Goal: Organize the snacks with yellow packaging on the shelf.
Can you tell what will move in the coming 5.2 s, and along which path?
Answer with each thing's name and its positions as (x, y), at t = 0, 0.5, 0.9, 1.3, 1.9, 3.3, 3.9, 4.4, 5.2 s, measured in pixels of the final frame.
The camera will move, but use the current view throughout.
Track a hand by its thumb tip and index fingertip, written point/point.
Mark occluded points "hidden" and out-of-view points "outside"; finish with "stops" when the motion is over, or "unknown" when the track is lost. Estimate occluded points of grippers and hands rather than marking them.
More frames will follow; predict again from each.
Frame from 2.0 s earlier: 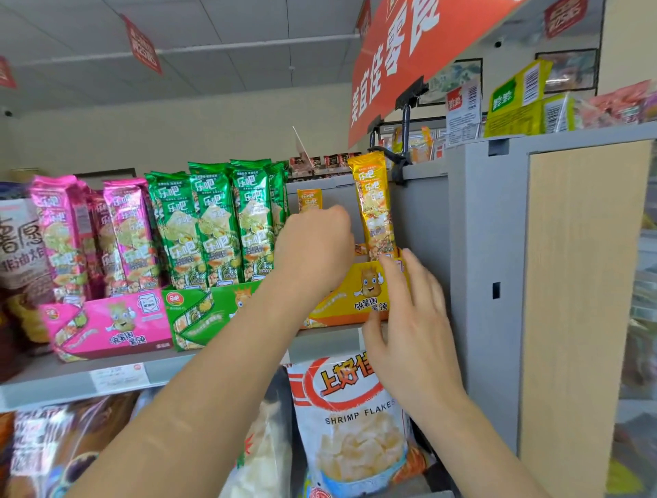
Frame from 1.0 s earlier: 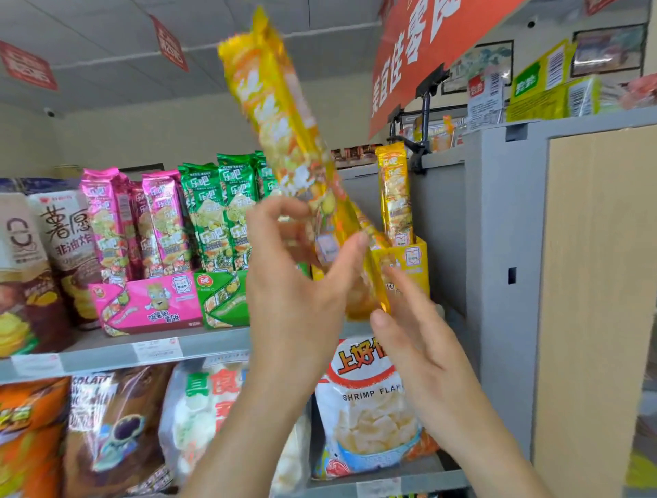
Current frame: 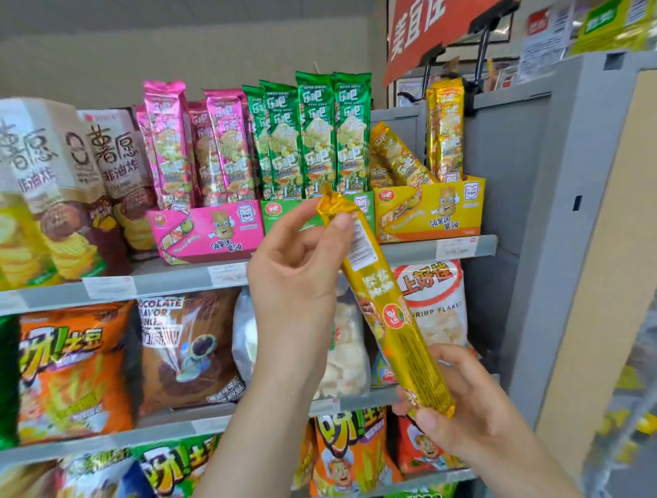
long yellow snack pack: (385, 306) (312, 330) (280, 336) (259, 337) (308, 292) (459, 269) (473, 227) (511, 7) (450, 134)
long yellow snack pack: (402, 159) (402, 159) (402, 159) (402, 159) (402, 159) (402, 159) (402, 159) (394, 133) (403, 161)
left hand: (343, 217)/(328, 199) (250, 239)/(286, 226) (245, 270)/(262, 268) (224, 261)/(267, 257) (320, 286)/(309, 274) (456, 250)/(420, 226) (473, 211)/(466, 177) (418, 152)/(406, 149) (394, 173)/(386, 150)
right hand: (418, 420)/(416, 365) (372, 418)/(340, 376) (304, 439)/(330, 371) (299, 437)/(297, 388) (367, 424)/(370, 381) (522, 359)/(517, 352) (466, 273)/(458, 248) (462, 97)/(503, 57) (444, 168)/(472, 139)

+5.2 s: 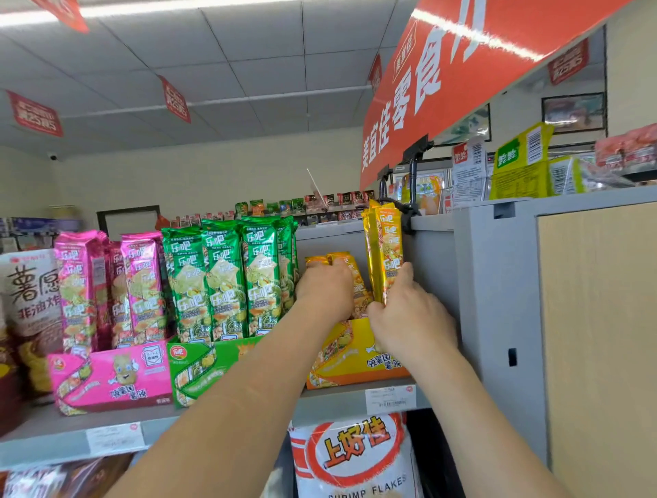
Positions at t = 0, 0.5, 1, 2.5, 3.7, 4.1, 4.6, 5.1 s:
long yellow snack pack: (349, 279) (352, 195) (294, 224) (331, 494) (281, 430) (303, 412) (292, 414) (334, 382)
left hand: (336, 293)/(329, 269) (350, 232)/(355, 174) (336, 249)/(266, 190) (232, 370)/(241, 333) (318, 477)/(318, 421) (318, 453)/(330, 419) (312, 438)/(322, 420) (339, 392)/(332, 360)
right hand: (378, 295)/(409, 261) (381, 296)/(408, 292) (376, 290)/(372, 254) outside/(355, 491) outside outside/(353, 478) outside/(363, 473) outside/(391, 462)

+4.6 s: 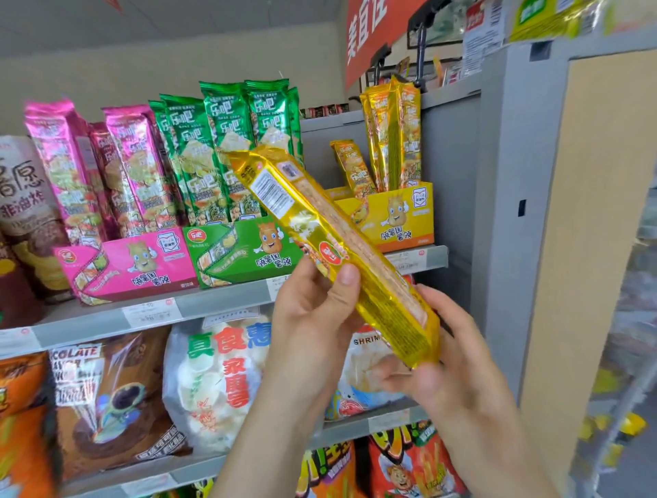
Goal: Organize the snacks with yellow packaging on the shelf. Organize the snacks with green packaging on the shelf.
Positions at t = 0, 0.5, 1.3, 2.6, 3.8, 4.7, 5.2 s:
long yellow snack pack: (339, 255) (368, 233) (349, 80) (354, 137) (344, 164) stops
long green snack pack: (270, 118) (270, 118) (270, 118) (270, 118) (233, 141) (321, 129) (289, 183)
left hand: (360, 270)/(365, 259) (386, 226)/(371, 208) (364, 82)/(343, 46) (362, 161)/(368, 160) (257, 145)/(241, 85) (240, 107)/(240, 68) (330, 317)/(295, 243)
right hand: (421, 390)/(405, 293) (414, 338)/(428, 285) (396, 190)/(426, 131) (384, 180)/(391, 152) (227, 182)/(247, 132) (350, 90)/(300, 84) (277, 180)/(308, 142)

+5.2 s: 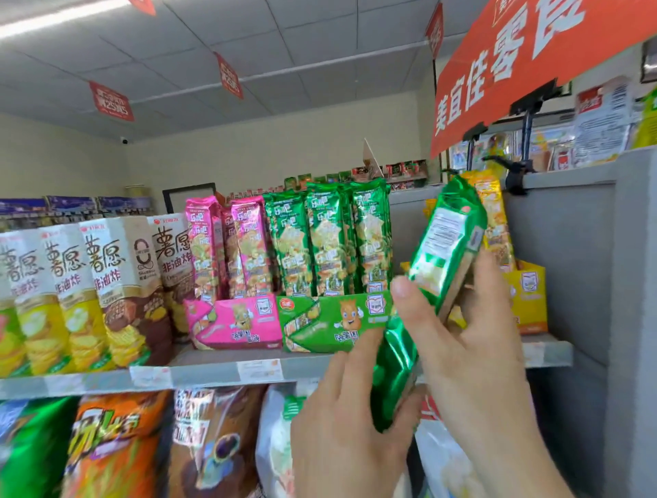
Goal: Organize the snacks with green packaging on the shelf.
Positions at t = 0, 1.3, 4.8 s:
long green snack pack: (429, 298) (310, 478) (366, 363)
left hand: (443, 417)/(408, 332) outside/(296, 460) unknown
right hand: (405, 281)/(427, 240) (316, 397)/(337, 346) (407, 478)/(414, 399)

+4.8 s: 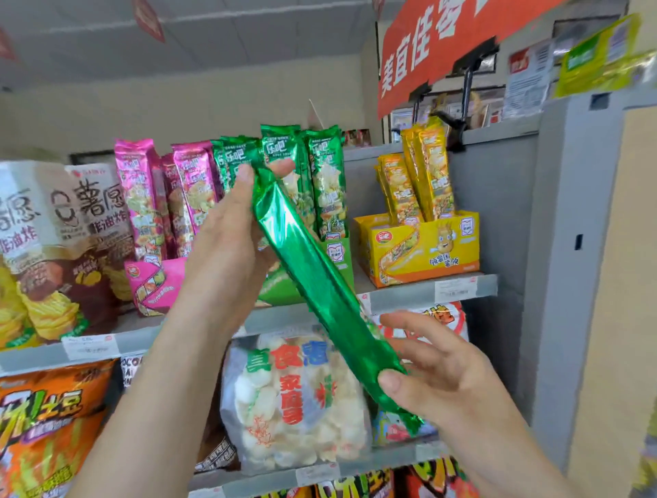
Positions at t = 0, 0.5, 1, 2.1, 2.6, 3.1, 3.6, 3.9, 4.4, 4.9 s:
long green snack pack: (334, 298) (344, 133) (329, 181) (307, 195) (316, 190) (313, 184) stops
long green snack pack: hidden hidden hidden (424, 154) (413, 294) (417, 342) (398, 349) (369, 337) (364, 327) (365, 313)
right hand: (376, 389)/(379, 325) (365, 246)/(389, 207) (341, 175)/(343, 156) (423, 72)/(422, 72) (403, 235)/(376, 218) (410, 356)/(373, 296) (412, 385)/(390, 332) (418, 408)/(385, 345) (393, 403)/(378, 350) (395, 394)/(386, 336)

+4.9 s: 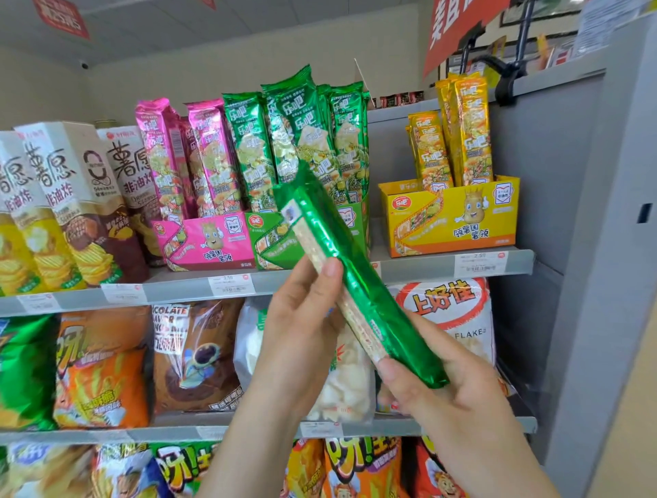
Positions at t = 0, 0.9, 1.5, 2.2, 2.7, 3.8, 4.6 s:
long green snack pack: (307, 133) (307, 133) (307, 133) (307, 133) (307, 133) (321, 154) (318, 167)
long green snack pack: (357, 279) (310, 287) (293, 298) (279, 299) (326, 295) (393, 10) (347, 139)
left hand: (338, 263)/(354, 251) (311, 274)/(307, 266) (338, 310)/(345, 299) (317, 317)/(315, 304) (341, 352)/(329, 289) (337, 98)/(309, 52) (344, 95)/(316, 75)
right hand: (377, 364)/(377, 304) (388, 352)/(401, 322) (395, 322)/(388, 310) (373, 361)/(360, 344) (327, 300)/(335, 231) outside (342, 161)/(325, 127)

